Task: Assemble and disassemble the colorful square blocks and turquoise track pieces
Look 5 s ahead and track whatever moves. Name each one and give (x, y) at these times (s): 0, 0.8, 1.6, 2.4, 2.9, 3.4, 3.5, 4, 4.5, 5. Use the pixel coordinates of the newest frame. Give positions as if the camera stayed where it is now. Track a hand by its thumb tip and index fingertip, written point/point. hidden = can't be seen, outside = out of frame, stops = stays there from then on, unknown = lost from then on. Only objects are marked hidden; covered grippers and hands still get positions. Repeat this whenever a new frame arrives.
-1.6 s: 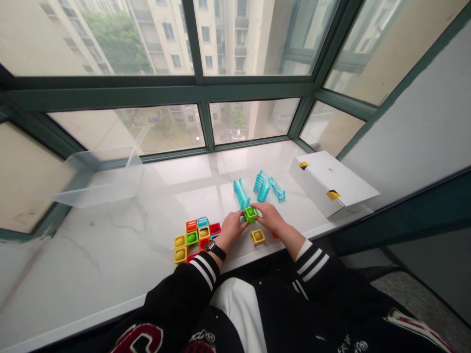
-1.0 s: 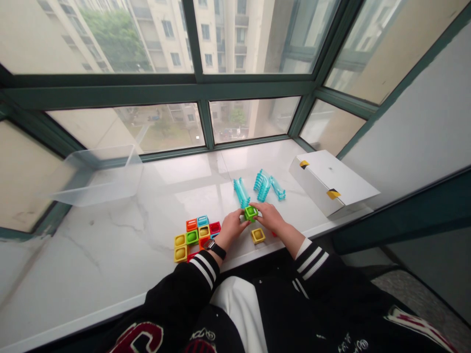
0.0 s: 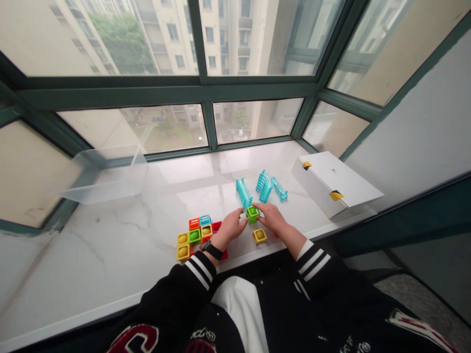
left hand: (247, 218)/(246, 209) (186, 236)/(187, 229) (206, 238)/(205, 227) (215, 238)/(210, 223) (215, 238)/(210, 223) (215, 238)/(211, 223) (215, 238)/(210, 223) (217, 238)/(215, 226) (219, 241)/(213, 226) (219, 242)/(214, 227)
right hand: (256, 217)/(251, 205) (257, 218)/(252, 204) (229, 236)/(222, 228) (220, 234)/(222, 233) (219, 236)/(222, 232) (218, 228)/(222, 224) (218, 228)/(223, 224) (223, 240)/(222, 232) (223, 240)/(221, 217) (220, 243)/(220, 215)

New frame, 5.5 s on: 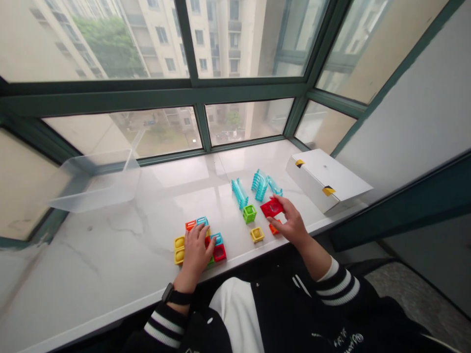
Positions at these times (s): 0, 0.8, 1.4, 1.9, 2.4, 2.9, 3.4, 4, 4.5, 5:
red square block: (272, 208) (285, 205) stops
right hand: (269, 217)/(273, 195) (282, 209)/(287, 197) (281, 211)/(286, 199) (280, 211)/(286, 199) (285, 206)/(284, 199) (266, 213)/(263, 207) (270, 204)/(267, 196) (225, 256)/(217, 249) (225, 256)/(220, 255) (229, 254)/(224, 256)

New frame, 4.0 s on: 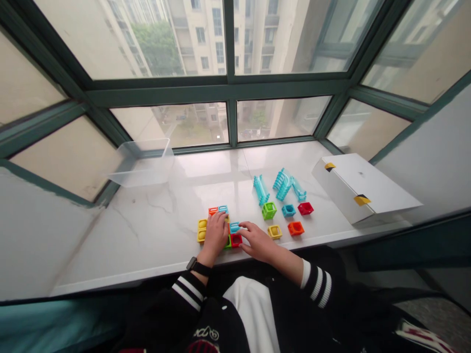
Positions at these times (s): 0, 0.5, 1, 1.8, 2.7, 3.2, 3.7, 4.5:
red square block: (236, 240) (236, 242) (239, 242) (242, 224) (244, 226) (262, 215) (286, 209) (312, 203)
left hand: (226, 223)/(229, 216) (233, 225)/(231, 217) (233, 226)/(232, 221) (236, 227)/(236, 216) (243, 237)/(237, 223) (238, 228)/(238, 216) (230, 226)/(228, 217) (230, 225)/(228, 217)
right hand: (241, 245)/(234, 236) (241, 246)/(237, 243) (245, 244)/(240, 245) (248, 226)/(247, 221) (243, 238)/(242, 215) (258, 225)/(262, 202) unknown

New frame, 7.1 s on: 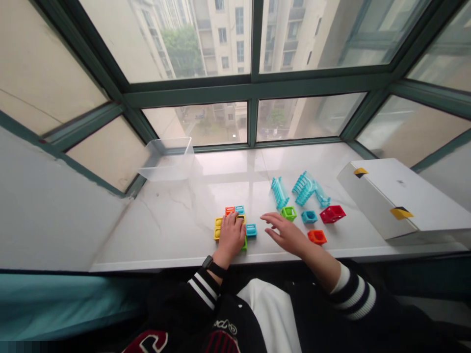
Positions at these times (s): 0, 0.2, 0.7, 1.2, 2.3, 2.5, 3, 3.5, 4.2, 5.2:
blue square block: (251, 230) (251, 231) (256, 224) (258, 219) (322, 219) (326, 219) (313, 211) stops
left hand: (244, 225)/(245, 222) (243, 226)/(245, 224) (241, 225)/(245, 224) (254, 232)/(250, 212) (253, 231)/(255, 226) (253, 231)/(255, 228) (254, 231)/(256, 229) (254, 232)/(256, 229) (253, 231)/(255, 228) (234, 220)/(238, 216)
right hand: (268, 230)/(261, 219) (253, 240)/(246, 223) (259, 231)/(254, 219) (261, 228)/(262, 211) (315, 227)/(323, 209) (320, 225)/(328, 209) (309, 217)/(317, 204) (308, 218)/(315, 204) (308, 218)/(315, 203) (307, 213)/(310, 197)

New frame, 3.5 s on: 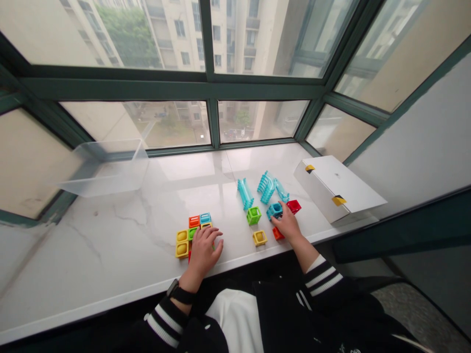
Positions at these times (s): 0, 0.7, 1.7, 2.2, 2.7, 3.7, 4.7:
green square block: (208, 258) (208, 258) (208, 258) (208, 258) (208, 258) (230, 225) (222, 236)
left hand: (221, 239)/(223, 236) (221, 239)/(223, 235) (198, 232)/(202, 226) (193, 255)/(192, 242) (208, 235)/(203, 222) (210, 235)/(206, 220) (218, 229)/(228, 229)
right hand: (272, 216)/(277, 201) (272, 215)/(277, 201) (268, 213)/(270, 197) (219, 262)/(209, 253) (222, 272)/(211, 257) (236, 228)/(237, 230) (230, 234)/(230, 218)

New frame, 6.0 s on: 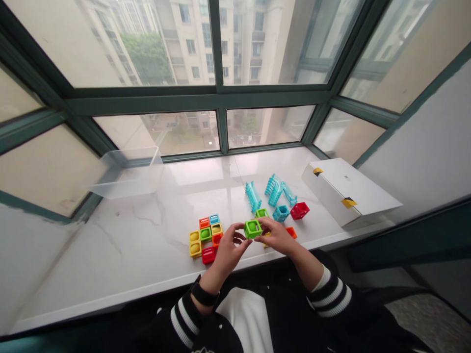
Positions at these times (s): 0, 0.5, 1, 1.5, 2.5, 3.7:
green square block: (252, 228) (275, 208) (268, 209) (263, 210) stops
left hand: (251, 240)/(245, 227) (261, 224)/(257, 208) (260, 222)/(258, 207) (259, 222)/(258, 208) (252, 215)/(250, 206) (195, 229)/(194, 224)
right hand: (255, 238)/(252, 222) (275, 216)/(276, 204) (269, 216)/(268, 204) (266, 218)/(263, 206) (267, 217)/(263, 207) (278, 214)/(271, 202)

